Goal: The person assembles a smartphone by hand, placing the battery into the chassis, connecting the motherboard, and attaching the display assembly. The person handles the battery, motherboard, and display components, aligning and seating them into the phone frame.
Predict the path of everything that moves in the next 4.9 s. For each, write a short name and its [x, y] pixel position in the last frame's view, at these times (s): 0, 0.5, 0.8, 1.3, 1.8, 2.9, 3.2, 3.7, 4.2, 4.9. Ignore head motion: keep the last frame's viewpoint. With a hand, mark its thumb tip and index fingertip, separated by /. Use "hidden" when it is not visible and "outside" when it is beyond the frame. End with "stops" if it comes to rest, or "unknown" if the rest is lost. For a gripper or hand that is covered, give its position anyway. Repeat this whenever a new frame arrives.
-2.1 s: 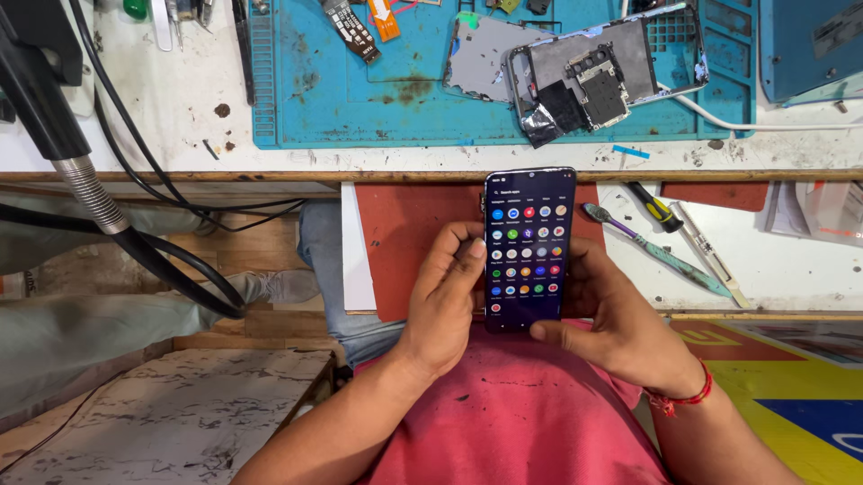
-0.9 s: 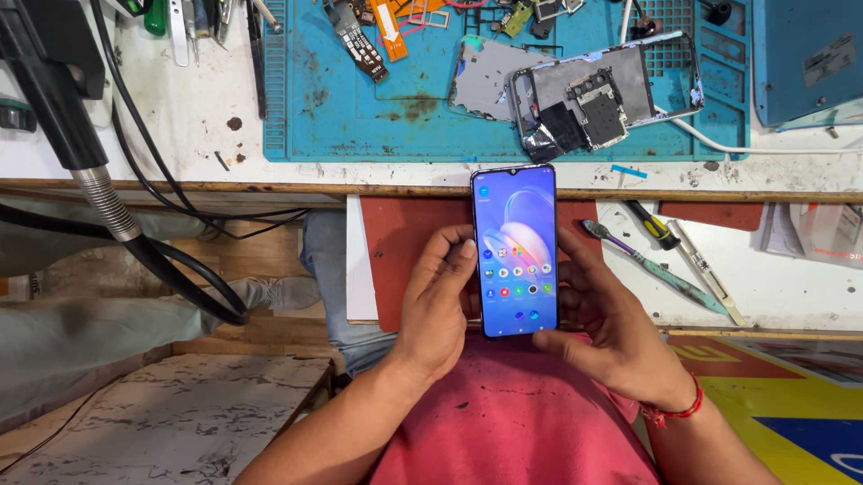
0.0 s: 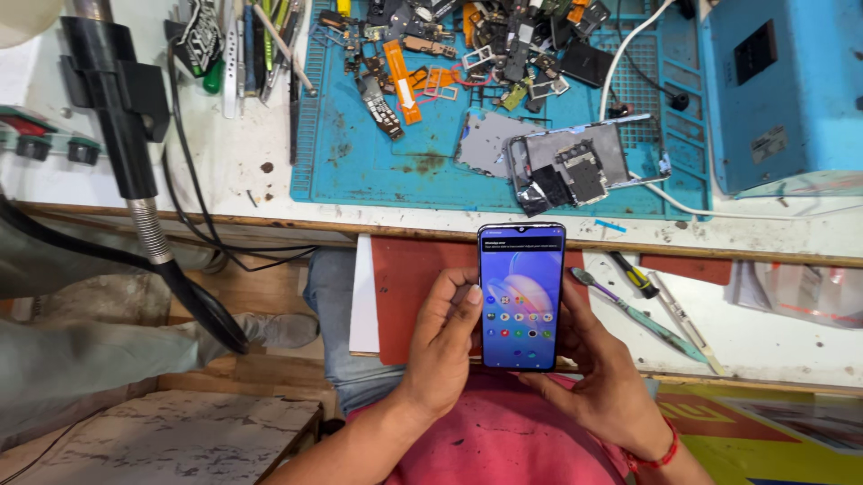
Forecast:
smartphone with open back: [520, 296] [476, 307] [499, 337] [518, 361] [527, 369] [509, 321] [498, 326] [511, 341] [526, 351] [545, 362]
silver phone battery with yellow edges: hidden [481, 324] [498, 356] [515, 379] [521, 388] [518, 333] [523, 323] [645, 345] [645, 297] [645, 297]
left hand: [477, 287]/[495, 275] [452, 304]/[511, 292] [496, 354]/[537, 313] [525, 384]/[554, 357] [535, 396]/[559, 383] [499, 339]/[524, 284] [473, 316]/[522, 285] [460, 289]/[553, 298] [487, 306]/[562, 313] [519, 327]/[582, 333]
right hand: [527, 375]/[565, 271] [486, 403]/[487, 345] [550, 348]/[566, 338] [555, 350]/[546, 334] [561, 352]/[561, 345] [506, 390]/[513, 362] [553, 378]/[551, 364] [683, 343]/[683, 328] [621, 354]/[668, 331] [556, 344]/[604, 351]

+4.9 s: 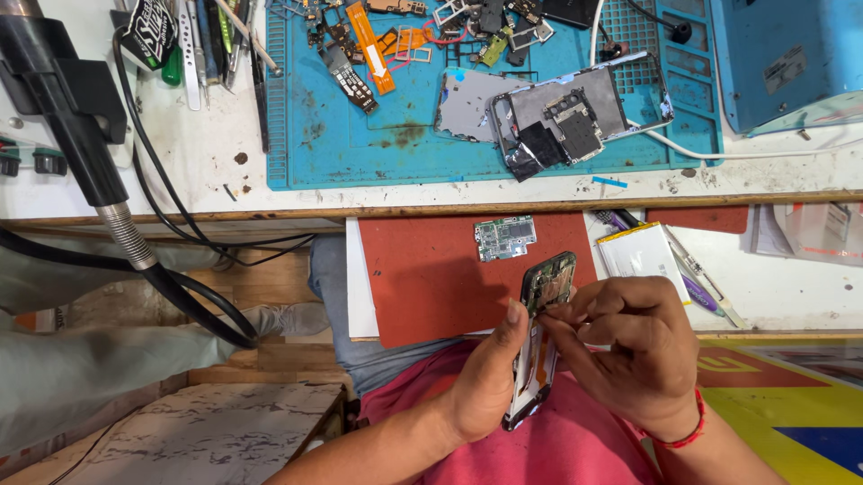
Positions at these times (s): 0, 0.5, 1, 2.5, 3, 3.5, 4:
smartphone with open back: [538, 339] [544, 354] [538, 347] [525, 306] [540, 296] [549, 307] [486, 268]
left hand: [507, 306]/[578, 305] [529, 319]/[571, 340] [514, 305]/[569, 331] [497, 327]/[561, 290] [539, 355]/[560, 248] [532, 368]/[568, 287] [417, 270]/[509, 197]
right hand: [549, 320]/[595, 325] [562, 326]/[587, 296] [557, 323]/[594, 307] [546, 329]/[602, 327] [552, 350]/[604, 347] [561, 327]/[617, 293] [569, 338]/[615, 292]

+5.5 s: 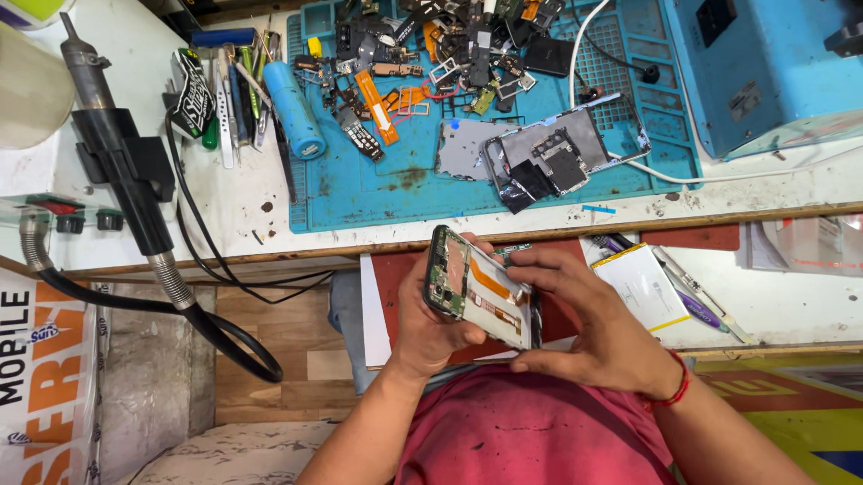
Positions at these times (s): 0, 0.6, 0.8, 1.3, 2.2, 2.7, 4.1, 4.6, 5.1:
smartphone with open back: [483, 288] [506, 302] [485, 316] [506, 295] [536, 310] [537, 314] [546, 318] [551, 312] [510, 272]
left hand: [483, 338]/[477, 234] [403, 294]/[523, 245] [380, 300]/[513, 248] [469, 344]/[534, 261] [523, 360]/[562, 278] [533, 363]/[569, 279] [536, 360]/[570, 281] [542, 355]/[566, 276] [515, 309]/[517, 233]
right hand: [519, 366]/[511, 280] [581, 335]/[497, 313] [555, 336]/[496, 328] [577, 316]/[591, 309] [575, 315]/[575, 308] [559, 330]/[584, 311] [561, 343]/[592, 315] [563, 343]/[592, 309] [514, 353]/[547, 251]

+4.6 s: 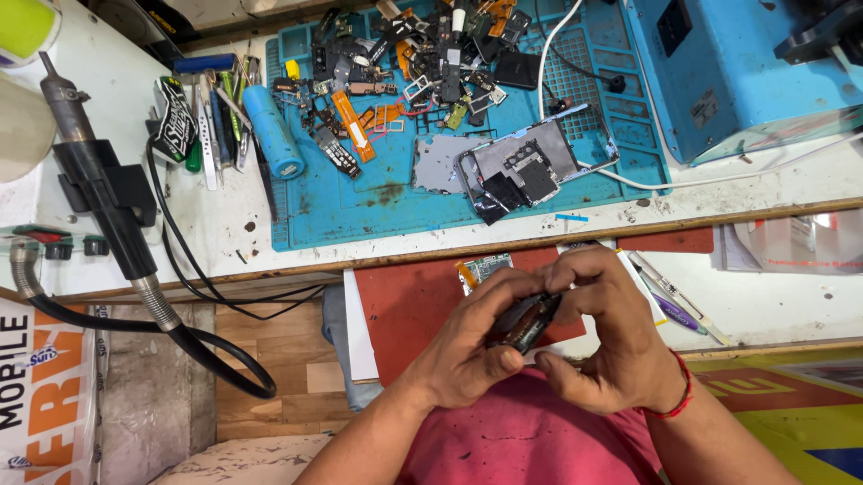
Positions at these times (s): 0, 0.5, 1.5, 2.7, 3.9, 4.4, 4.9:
smartphone with open back: [529, 322] [489, 284] [489, 294] [515, 313] [539, 355] stops
left hand: [516, 365]/[544, 285] [490, 320]/[495, 246] [512, 348]/[470, 241] [479, 313]/[478, 276] [535, 352]/[558, 304] [533, 348]/[555, 309] [535, 347]/[555, 314]
right hand: [544, 352]/[568, 317] [498, 363]/[525, 262] [506, 362]/[509, 277] [544, 336]/[522, 298] [553, 342]/[545, 320] [545, 337]/[540, 320] [553, 338]/[546, 317]

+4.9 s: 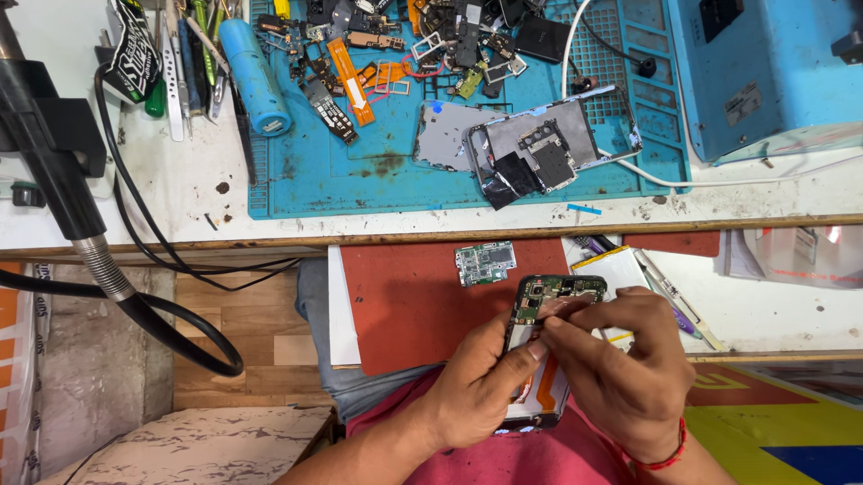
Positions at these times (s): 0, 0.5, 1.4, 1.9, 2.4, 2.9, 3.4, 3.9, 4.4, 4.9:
smartphone with open back: [546, 353] [552, 356] [551, 363] [552, 366] [498, 334] [496, 332] [479, 331] [480, 321] [495, 318] [495, 287]
silver phone battery with yellow edges: [618, 279] [618, 279] [618, 279] [618, 279] [618, 279] [618, 279] [618, 279] [629, 301] [541, 330] [501, 306]
left hand: [539, 344]/[561, 308] [542, 351]/[570, 331] [551, 372]/[572, 334] [555, 365]/[577, 347] [437, 290]/[531, 289] [439, 289]/[535, 296] [408, 292]/[515, 283] [414, 277]/[519, 274] [434, 290]/[532, 281] [479, 281]/[507, 245]
right hand: [560, 336]/[559, 315] [560, 342]/[592, 268] [554, 343]/[592, 279] [555, 350]/[585, 284] [542, 375]/[555, 328] [508, 375]/[494, 353] [617, 313]/[632, 290] [633, 322]/[655, 307] [555, 354]/[566, 331] outside

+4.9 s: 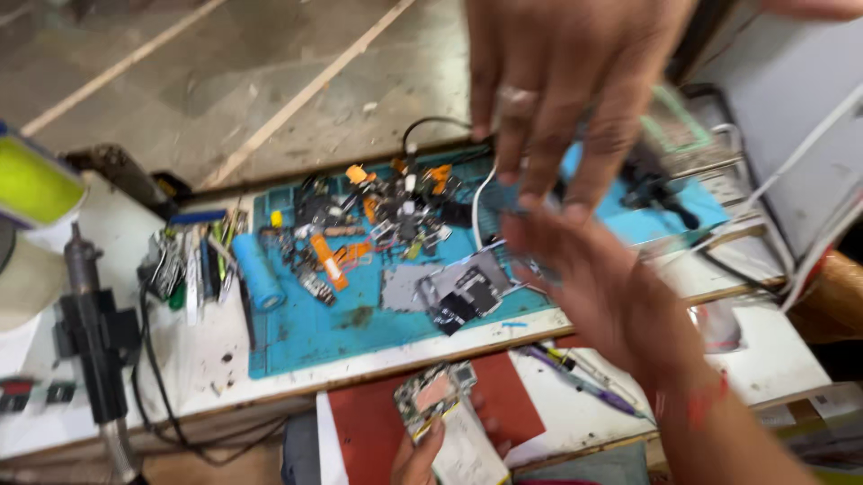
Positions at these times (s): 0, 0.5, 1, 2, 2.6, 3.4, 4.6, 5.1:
smartphone with open back: [450, 428] [400, 421] [440, 454] [434, 444] [447, 452] [460, 452] [479, 478] [495, 479]
silver phone battery with yellow edges: [467, 450] [462, 462] [457, 477] [508, 473] [505, 450] [481, 475] outside outside
left hand: [434, 425]/[454, 388] [456, 389]/[470, 360] [429, 451]/[448, 416] [371, 434]/[437, 394] [390, 427]/[458, 398] [470, 463]/[466, 406] [479, 473]/[485, 460] [487, 478]/[490, 461]
right hand: [652, 263]/[560, 218] [490, 117]/[435, 103] [468, 478]/[464, 418] [532, 478]/[518, 456] [525, 455]/[508, 431] outside/[504, 462] outside/[516, 455] [519, 463]/[517, 432]

